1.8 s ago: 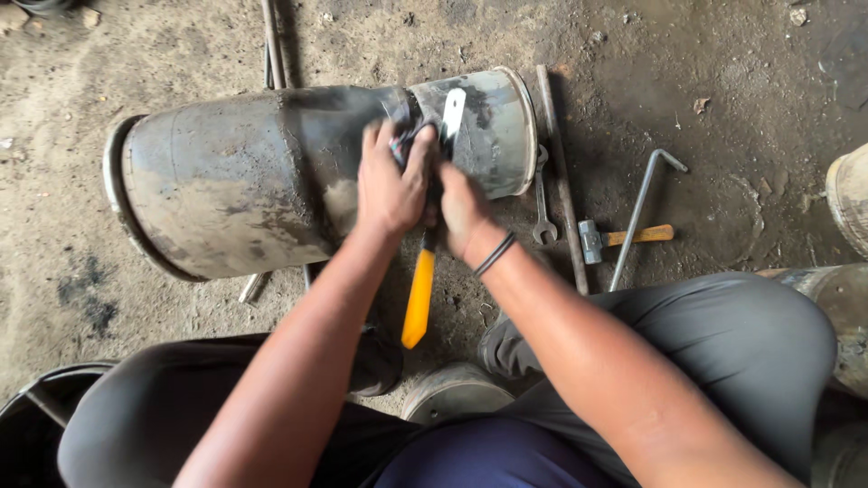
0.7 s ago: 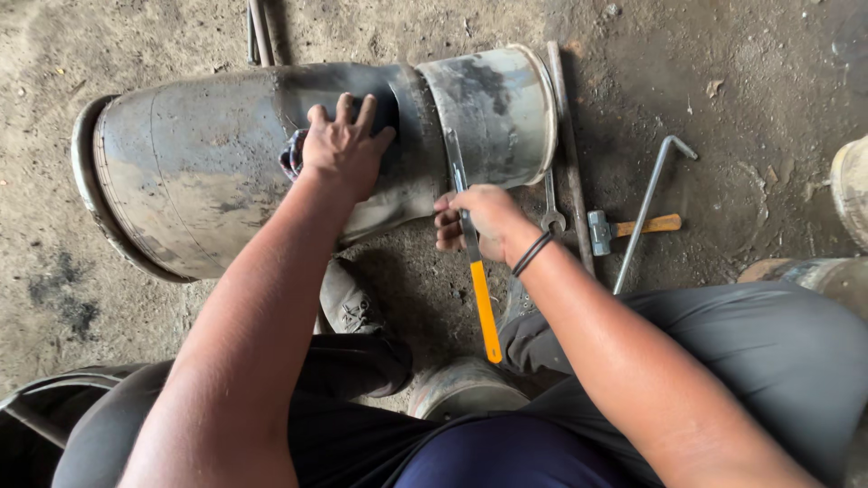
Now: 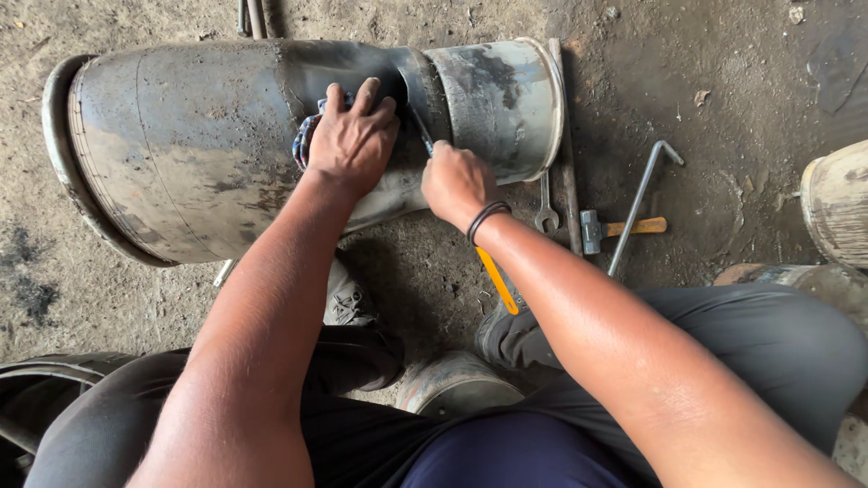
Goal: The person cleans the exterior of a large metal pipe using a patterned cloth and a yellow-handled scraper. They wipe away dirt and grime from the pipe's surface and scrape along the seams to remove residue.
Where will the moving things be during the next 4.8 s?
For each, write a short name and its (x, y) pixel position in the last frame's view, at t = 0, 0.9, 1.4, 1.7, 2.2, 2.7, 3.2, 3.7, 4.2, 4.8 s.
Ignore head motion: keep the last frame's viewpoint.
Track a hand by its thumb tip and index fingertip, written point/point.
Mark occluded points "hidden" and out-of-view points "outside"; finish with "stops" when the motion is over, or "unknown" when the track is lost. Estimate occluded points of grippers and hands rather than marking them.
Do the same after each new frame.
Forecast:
large grimy metal pipe with dark rubber sleeve: (301, 146) (290, 147) (295, 143) (290, 150) (289, 151) (286, 146) (291, 150) (292, 146) (289, 136) (286, 136)
yellow-handled saw blade scraper: (461, 214) (435, 188) (461, 179) (464, 199) (463, 209) (441, 167) (446, 175) (447, 190) (445, 189) (474, 234)
blue patterned cloth: (309, 136) (307, 135) (312, 109) (304, 124) (312, 121) (309, 122) (314, 132) (310, 128) (303, 113) (303, 111)
left hand: (383, 138)/(386, 125) (385, 144)/(386, 131) (386, 152)/(392, 130) (387, 152)/(395, 133) (387, 147)/(384, 139) (386, 152)/(383, 141) (392, 154)/(388, 143) (389, 150)/(387, 142) (385, 139)/(383, 132) (382, 138)/(375, 136)
right hand: (435, 161)/(439, 166) (416, 157)/(416, 156) (441, 162)/(450, 176) (434, 164)/(447, 176) (441, 166)/(443, 163) (436, 157)/(435, 152) (436, 165)/(434, 161) (425, 169)/(427, 163) (422, 161)/(424, 158) (445, 186)/(447, 183)

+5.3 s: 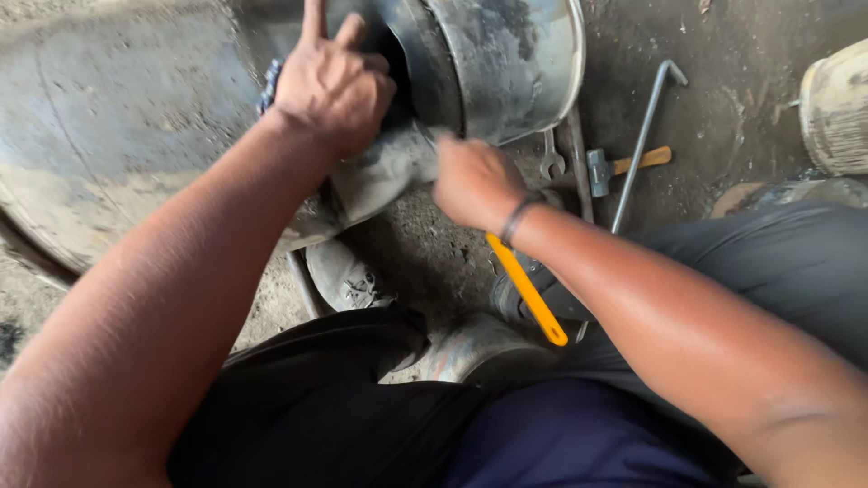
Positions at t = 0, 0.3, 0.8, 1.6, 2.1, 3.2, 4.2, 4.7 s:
large grimy metal pipe with dark rubber sleeve: (263, 111) (263, 109) (268, 113) (275, 125) (274, 129) (274, 107) (279, 110) (280, 126)
yellow-handled saw blade scraper: (483, 220) (437, 169) (438, 174) (461, 205) (493, 285) (508, 232) (448, 181) (507, 256)
blue patterned cloth: (271, 84) (272, 76) (275, 79) (281, 85) (280, 89) (277, 102) (289, 91) (288, 104)
left hand: (368, 105)/(363, 100) (368, 102)/(359, 97) (368, 106)/(362, 99) (370, 107)/(361, 104) (366, 108)/(361, 105) (373, 128)/(382, 104) (385, 117)/(376, 112) (379, 125)/(372, 126)
right hand: (444, 167)/(446, 164) (412, 129)/(410, 131) (407, 135)/(407, 133) (436, 166)/(434, 169) (457, 232)/(461, 228) (474, 181)/(465, 186) (423, 145)/(421, 142) (466, 207)/(472, 209)

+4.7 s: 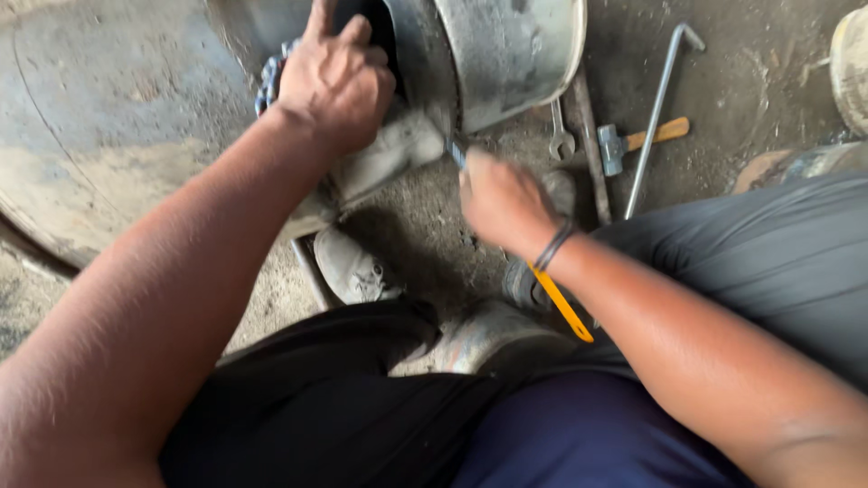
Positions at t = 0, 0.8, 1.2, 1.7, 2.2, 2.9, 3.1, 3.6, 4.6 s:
large grimy metal pipe with dark rubber sleeve: (266, 103) (268, 92) (266, 103) (256, 108) (261, 114) (263, 111) (261, 111) (252, 109) (260, 82)
yellow-handled saw blade scraper: (510, 228) (438, 144) (434, 162) (448, 178) (479, 215) (483, 209) (447, 171) (448, 184) (522, 112)
blue patterned cloth: (271, 79) (272, 57) (273, 74) (254, 65) (268, 71) (254, 56) (258, 58) (226, 52) (273, 20)
left hand: (368, 96)/(361, 98) (369, 84)/(359, 80) (366, 95)/(351, 95) (363, 85)/(348, 87) (363, 90)/(354, 91) (371, 75)/(362, 70) (372, 79)/(367, 75) (355, 79)/(354, 64) outside
right hand: (465, 179)/(471, 181) (396, 104)/(397, 104) (392, 121)/(396, 121) (411, 138)/(417, 142) (431, 159)/(433, 163) (441, 154)/(440, 151) (412, 135)/(417, 139) (411, 140)/(412, 139) (507, 55)/(506, 62)

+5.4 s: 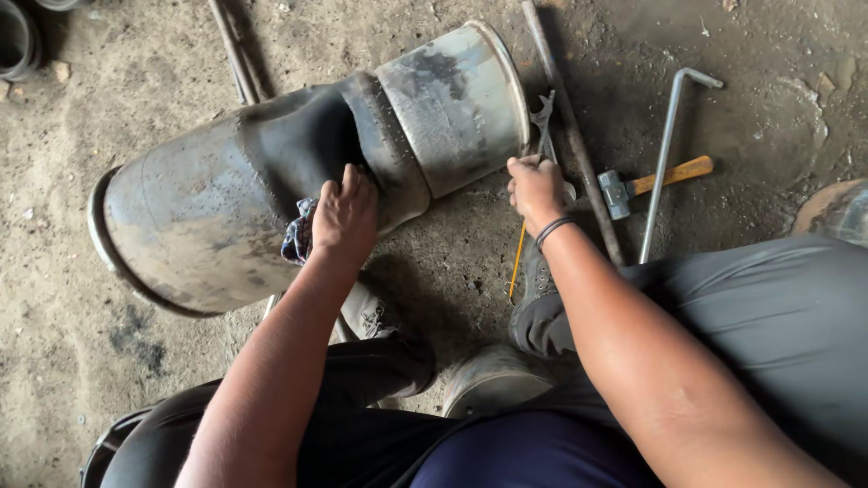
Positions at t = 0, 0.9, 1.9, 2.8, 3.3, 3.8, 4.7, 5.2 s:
large grimy metal pipe with dark rubber sleeve: (301, 179) (290, 175) (298, 181) (294, 194) (299, 177) (314, 184) (304, 197) (303, 191)
yellow-handled saw blade scraper: (526, 210) (535, 171) (479, 207) (575, 160) (552, 122) (521, 81) (545, 128) (547, 115)
blue patterned cloth: (298, 233) (295, 223) (303, 246) (578, 114) (553, 75) (517, 14) (544, 68) (543, 67)
left hand: (367, 216)/(366, 181) (386, 228)/(367, 178) (370, 212)/(370, 183) (81, 333)/(129, 318) (100, 275)/(151, 298) (136, 266)/(151, 313) (138, 262)/(160, 299) (134, 249)/(133, 282)
right hand: (511, 158)/(517, 166) (516, 131)/(519, 145) (444, 168)/(448, 178) (592, 92)/(586, 94) (541, 77)/(543, 74) (506, 23)/(510, 35) (537, 75)/(539, 84) (531, 73)/(542, 84)

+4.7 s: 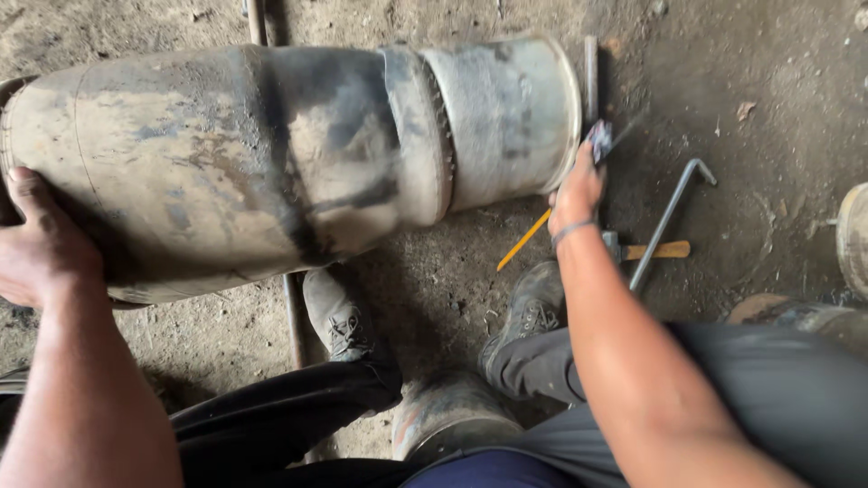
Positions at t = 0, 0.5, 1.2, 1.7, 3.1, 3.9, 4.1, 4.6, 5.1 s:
large grimy metal pipe with dark rubber sleeve: (293, 160) (293, 152) (302, 162) (300, 198) (329, 232) stops
yellow-handled saw blade scraper: (570, 192) (571, 179) (539, 237) (503, 276) (457, 148) (576, 169) (617, 191) (544, 179) (467, 209)
blue patterned cloth: (599, 141) (592, 135) (536, 210) (457, 254) (481, 268) (499, 272) (522, 286) (495, 263) (463, 294)
left hand: (26, 168)/(40, 223) (20, 142)/outside (45, 164)/outside (346, 194)/(359, 113) (451, 200)/(450, 197) (510, 247)/(503, 245) (489, 259)/(477, 189) (496, 222)/(499, 216) (473, 250)/(472, 241)
right hand: (588, 143)/(580, 148) (578, 135)/(577, 147) (551, 203)/(544, 220) (497, 243)/(501, 247) (502, 222)/(507, 236) (555, 210)/(534, 192) (604, 203)/(575, 200) (511, 231)/(526, 172) (456, 238)/(460, 217)

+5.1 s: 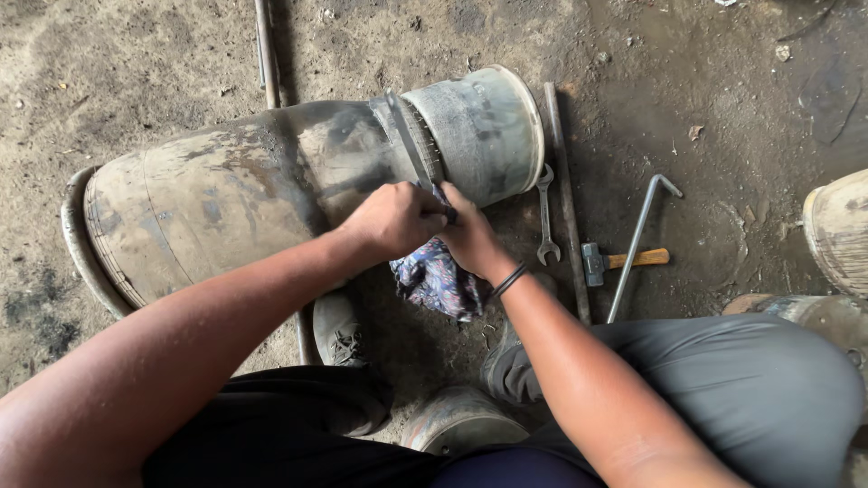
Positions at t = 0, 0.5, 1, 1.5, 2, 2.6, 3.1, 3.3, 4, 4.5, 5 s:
large grimy metal pipe with dark rubber sleeve: (304, 192) (293, 207) (300, 216) (290, 224) (287, 229) (291, 226) (287, 227) (291, 222) (304, 223) (311, 219) (309, 214)
yellow-handled saw blade scraper: (431, 192) (451, 215) (465, 220) (453, 205) (458, 204) (453, 210) (451, 215) (472, 227) (438, 210) (441, 207) (450, 221)
blue patterned cloth: (437, 268) (468, 277) (487, 293) (462, 285) (479, 290) (475, 284) (460, 286) (508, 307) (463, 297) (469, 301) (473, 312)
left hand: (438, 222)/(439, 218) (383, 196)/(381, 118) (397, 233)/(384, 171) (386, 246)/(370, 189) (391, 242)/(378, 190) (390, 227)/(376, 203) (386, 228)/(374, 207) stops
right hand: (425, 218)/(427, 201) (441, 212)/(457, 215) (457, 227)/(472, 224) (437, 205)/(443, 205) (451, 209)/(461, 198) (447, 218)/(452, 215) (442, 229)/(447, 228) (464, 236)/(470, 237) (430, 216)/(432, 214) (431, 217)/(434, 210) (445, 230)/(445, 231)

